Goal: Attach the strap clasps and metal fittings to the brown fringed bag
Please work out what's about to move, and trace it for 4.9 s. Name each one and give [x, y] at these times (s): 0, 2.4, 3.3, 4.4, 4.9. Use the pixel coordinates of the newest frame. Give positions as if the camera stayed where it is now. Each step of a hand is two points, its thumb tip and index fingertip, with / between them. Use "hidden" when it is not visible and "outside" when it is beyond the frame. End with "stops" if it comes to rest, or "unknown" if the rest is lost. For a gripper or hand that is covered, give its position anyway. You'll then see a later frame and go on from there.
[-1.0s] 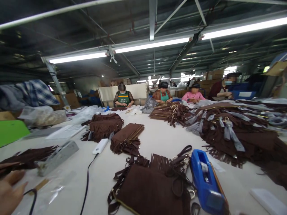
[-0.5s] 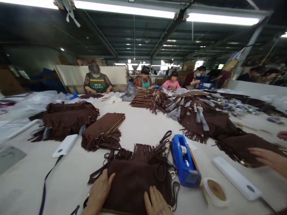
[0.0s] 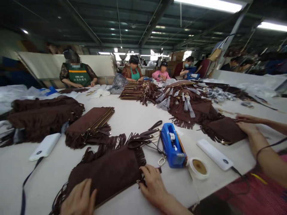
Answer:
brown fringed bag: [108, 176] [97, 185] stops
brown wrist strap with metal clasp: [158, 170] [155, 188] [169, 187] [165, 175] [166, 171]
right hand: [144, 182]/[140, 168] [157, 190]/[152, 197] [151, 207]/[148, 194] [147, 189]/[141, 178] [151, 183]/[146, 182]

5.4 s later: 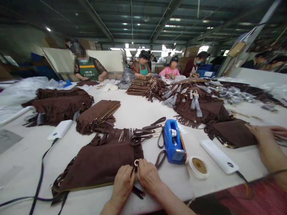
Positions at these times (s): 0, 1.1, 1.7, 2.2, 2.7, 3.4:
brown fringed bag: [102, 164] [101, 165] [111, 168] [111, 165] [101, 169] [91, 169]
brown wrist strap with metal clasp: [159, 161] [160, 174] hidden hidden hidden hidden
left hand: [131, 170]/[134, 173] [129, 169]/[130, 165] [56, 198]/[58, 193] [63, 191]/[66, 192] [59, 184]/[62, 187] [66, 180]/[69, 172]
right hand: [142, 167]/[138, 167] [139, 173]/[135, 172] [151, 171]/[146, 165] [116, 183]/[111, 179] [102, 184]/[98, 178] [69, 175]/[66, 182]

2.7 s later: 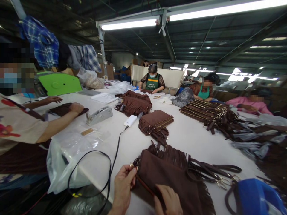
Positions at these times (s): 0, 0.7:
left hand: [136, 168]/[133, 171] [147, 171]/[150, 166]
right hand: [158, 196]/[156, 186] [154, 171]/[147, 173]

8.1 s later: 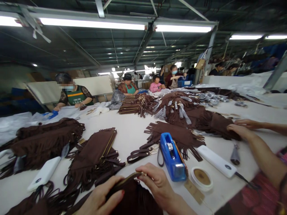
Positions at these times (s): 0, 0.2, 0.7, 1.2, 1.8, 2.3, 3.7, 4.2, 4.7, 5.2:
brown fringed bag: [130, 198] [131, 201] [131, 203] [131, 205] [133, 205] [134, 209] outside outside outside outside
right hand: [140, 176]/[135, 172] [144, 179]/[137, 172] [154, 177]/[148, 172] [157, 168]/[152, 173] [154, 183]/[146, 174] [153, 177]/[150, 177] [151, 177]/[149, 178] [151, 179]/[150, 181] [157, 191]/[155, 192] [160, 189]/[164, 194]

